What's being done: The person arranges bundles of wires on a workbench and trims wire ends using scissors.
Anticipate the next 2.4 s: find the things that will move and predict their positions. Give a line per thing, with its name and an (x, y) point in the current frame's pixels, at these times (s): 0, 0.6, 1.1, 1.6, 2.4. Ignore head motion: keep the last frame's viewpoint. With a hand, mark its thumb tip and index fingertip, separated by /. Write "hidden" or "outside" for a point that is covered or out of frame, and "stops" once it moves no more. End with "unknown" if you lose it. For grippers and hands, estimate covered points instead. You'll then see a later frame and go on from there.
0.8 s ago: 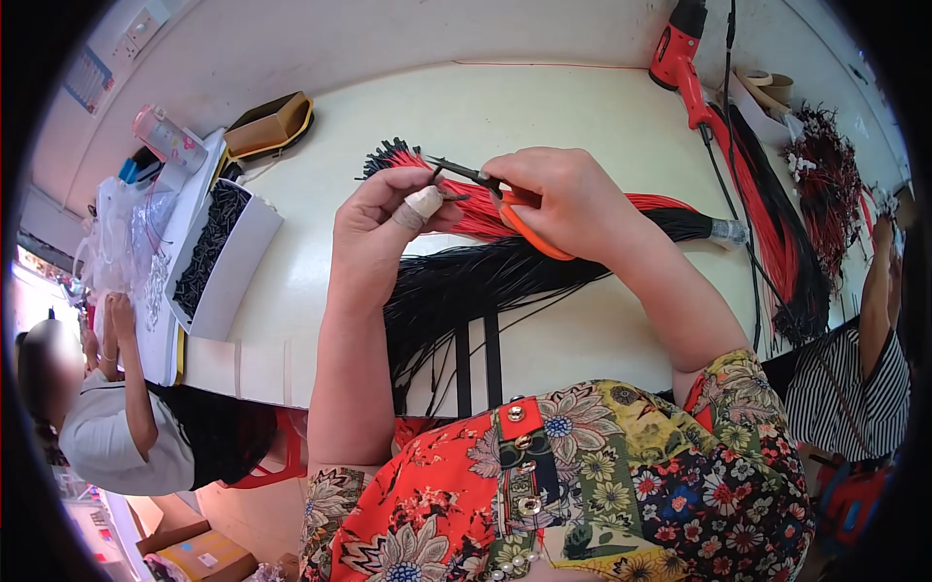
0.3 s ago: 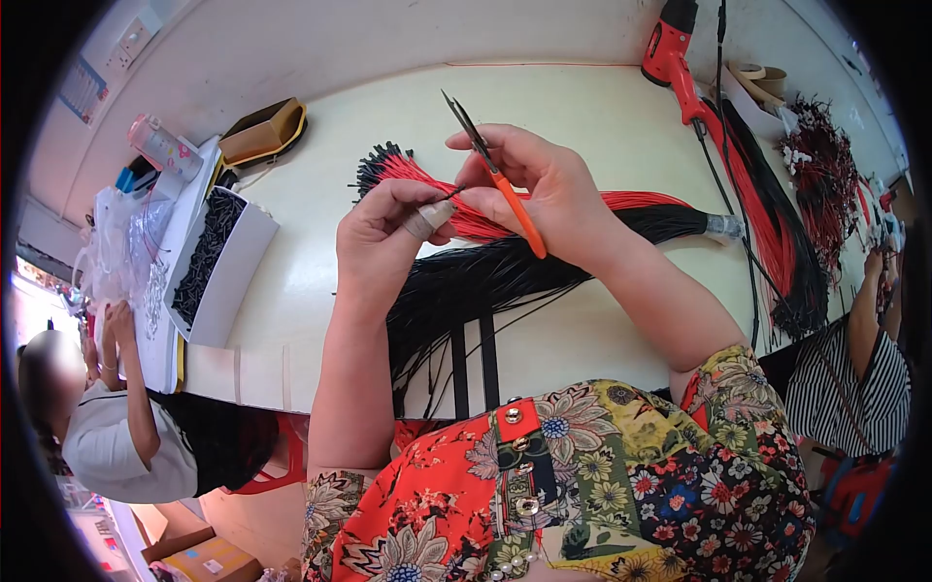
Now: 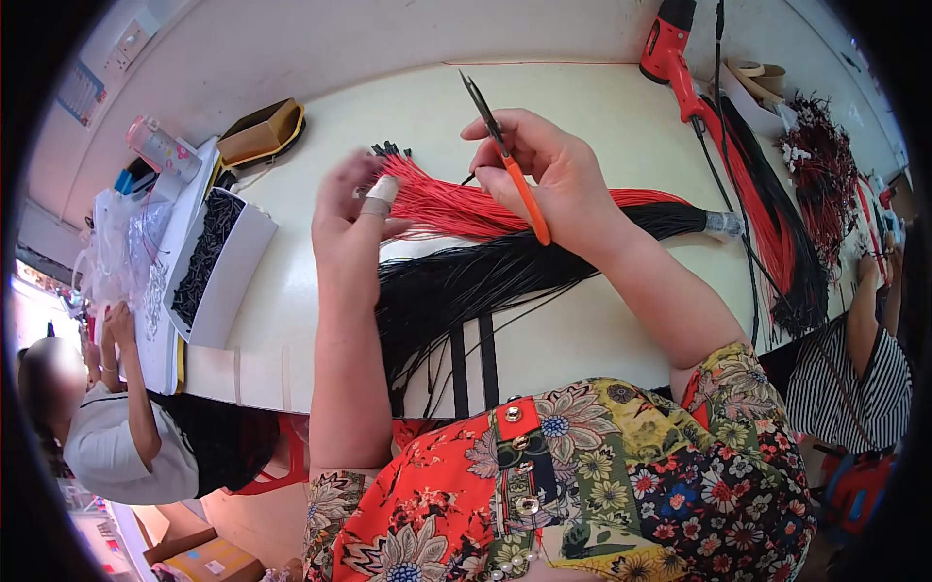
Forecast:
orange-handled scissors: (510, 162) (497, 183) (487, 206) stops
short black sleeve tube: (469, 179) (459, 200) (416, 174) (421, 180) hidden
left hand: (394, 181)/(382, 159) (454, 216)/(456, 201) (405, 192)/(406, 175) (414, 197)/(418, 176) (417, 201)/(421, 180)
right hand: (487, 175)/(471, 137) (473, 198)/(454, 158) (480, 216)/(470, 180) (475, 217)/(469, 180) (485, 214)/(467, 181)

